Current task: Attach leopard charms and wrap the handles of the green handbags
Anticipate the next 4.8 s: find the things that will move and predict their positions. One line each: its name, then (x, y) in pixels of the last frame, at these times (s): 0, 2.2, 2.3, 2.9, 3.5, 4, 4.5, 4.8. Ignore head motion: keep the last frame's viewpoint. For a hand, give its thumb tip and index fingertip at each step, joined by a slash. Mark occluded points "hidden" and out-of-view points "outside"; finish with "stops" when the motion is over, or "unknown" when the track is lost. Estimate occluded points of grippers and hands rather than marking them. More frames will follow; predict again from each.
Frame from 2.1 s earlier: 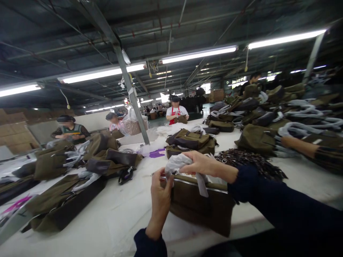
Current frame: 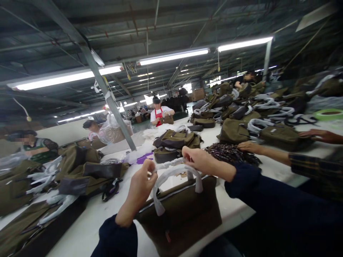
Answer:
olive green handbag with white-wrapped handles: (181, 213) (114, 207) (117, 207) (135, 203) (151, 199) (144, 205) stops
white wrapping paper strip: hidden hidden hidden hidden (183, 170) (185, 173) (183, 179) (180, 182)
left hand: (154, 173)/(155, 168) (95, 172)/(87, 188) (96, 172)/(89, 187) unknown
right hand: (187, 160)/(183, 157) (169, 180)/(171, 178) (169, 179)/(171, 177) (171, 181)/(169, 182) (183, 171)/(186, 173) (184, 174)/(192, 178) (196, 172)/(200, 177) (183, 178)/(187, 183)

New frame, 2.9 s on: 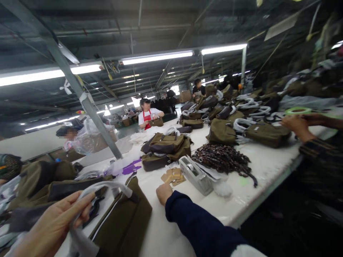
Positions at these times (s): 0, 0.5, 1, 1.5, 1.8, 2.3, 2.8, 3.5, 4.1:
olive green handbag with white-wrapped handles: (111, 238) (132, 230) (119, 248) (119, 248) (119, 248) outside outside outside outside
white wrapping paper strip: hidden (174, 179) (176, 186) (174, 194) (170, 201) (108, 196) (101, 195) (108, 204) (109, 199)
right hand: (162, 192)/(160, 194) (174, 180)/(177, 183) (174, 188)/(184, 191) (188, 184)/(193, 189) (173, 195)/(178, 200) (116, 199)/(125, 202) (105, 195)/(122, 195) (113, 197)/(125, 199) (111, 191)/(121, 190)

